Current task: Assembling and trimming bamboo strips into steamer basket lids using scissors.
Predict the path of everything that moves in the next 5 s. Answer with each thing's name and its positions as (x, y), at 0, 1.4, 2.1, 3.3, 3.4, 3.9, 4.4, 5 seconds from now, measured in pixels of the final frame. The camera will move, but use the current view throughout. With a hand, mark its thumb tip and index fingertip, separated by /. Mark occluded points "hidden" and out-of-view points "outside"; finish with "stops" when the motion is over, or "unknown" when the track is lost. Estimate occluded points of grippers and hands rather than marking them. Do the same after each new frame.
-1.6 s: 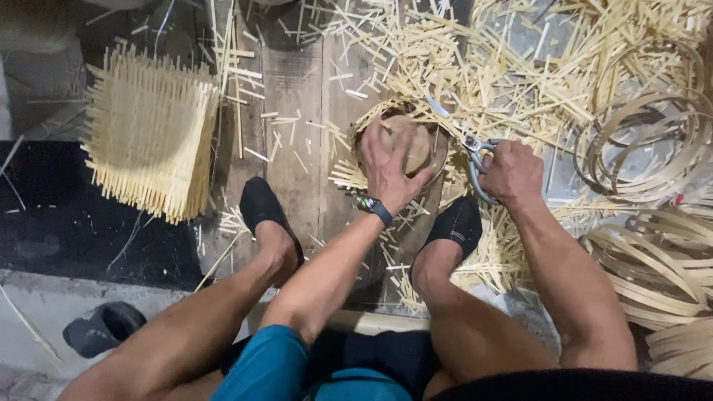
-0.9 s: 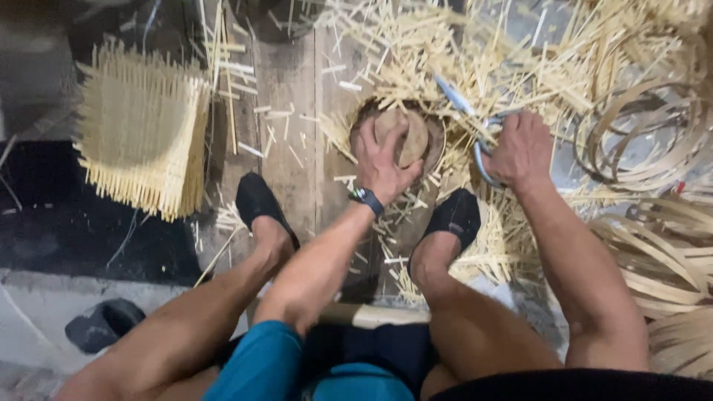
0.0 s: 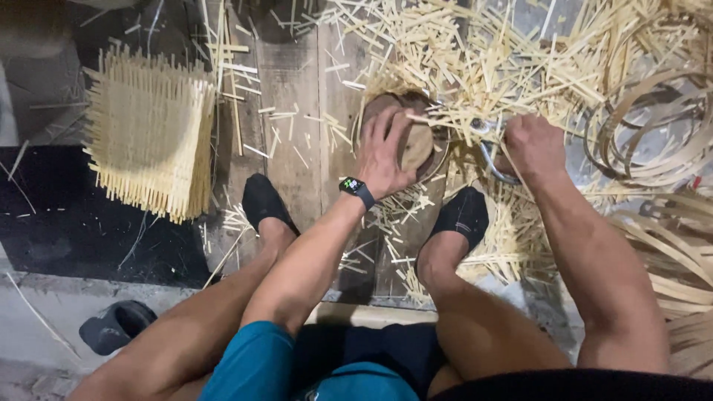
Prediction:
blue-handled scissors: (481, 134) (464, 121) (499, 117) (539, 90) stops
round wooden mold: (405, 140) (408, 145) (401, 141) (413, 152) (414, 146) (413, 112) (439, 153) (466, 171)
round woven bamboo lid: (403, 136) (407, 144) (399, 139) (413, 151) (415, 144) (413, 111) (436, 134) (371, 141)
left hand: (407, 168)/(408, 108) (404, 189)/(432, 134) (408, 182)/(422, 120) (375, 139)/(372, 136) (377, 139)/(369, 135) (384, 139)/(389, 140) (417, 146)/(416, 123) (329, 105)/(330, 109)
right hand: (509, 150)/(520, 136) (494, 128)/(504, 114) (497, 129)/(501, 127) (457, 154)/(456, 157) (458, 150)/(459, 158) (441, 153)/(440, 161) (415, 168)/(450, 136) (494, 196)/(487, 150)

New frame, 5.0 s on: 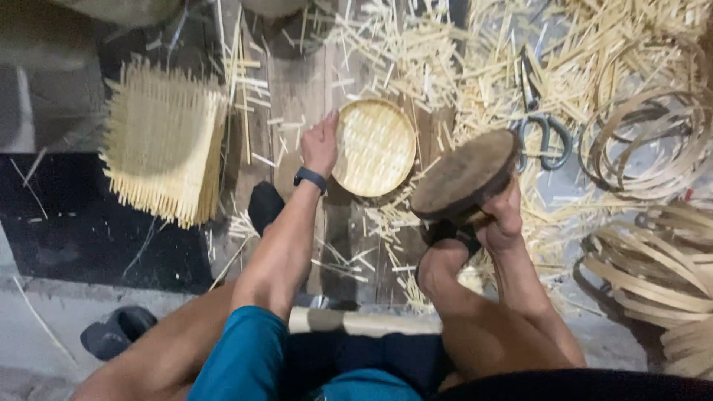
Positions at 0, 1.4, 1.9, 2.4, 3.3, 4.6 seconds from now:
round wooden mold: (465, 175) (428, 161) (410, 137) hidden hidden hidden
round woven bamboo lid: (373, 147) outside outside outside outside hidden
square woven bamboo mat: (160, 136) (160, 136) (134, 137) (357, 125) (388, 131) (367, 142)
thin bamboo ring: hidden hidden hidden hidden (675, 130) (479, 226)
left hand: (333, 112)/(334, 117) (291, 46)/(270, 9) (190, 153)/(167, 136) (355, 184)/(376, 164) (349, 141)/(331, 126) (407, 93)/(421, 158)
right hand: (491, 198)/(484, 155) (455, 161)/(439, 147) (453, 152)/(441, 155) (431, 127)/(421, 127) (638, 163)/(671, 158) (426, 146)/(427, 141)

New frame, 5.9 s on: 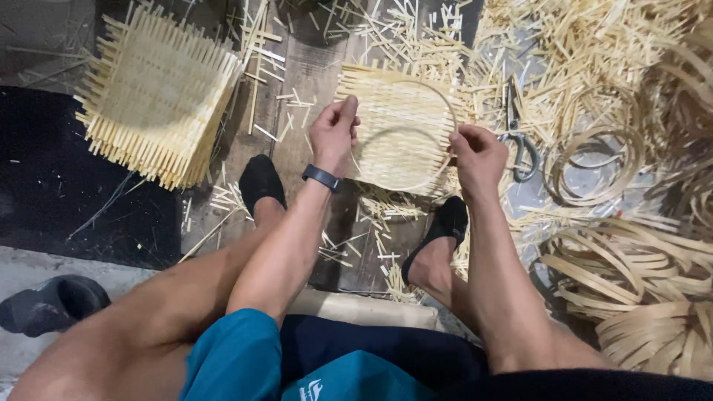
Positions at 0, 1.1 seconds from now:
left hand: (352, 100)/(356, 108) (349, 140)/(343, 132)

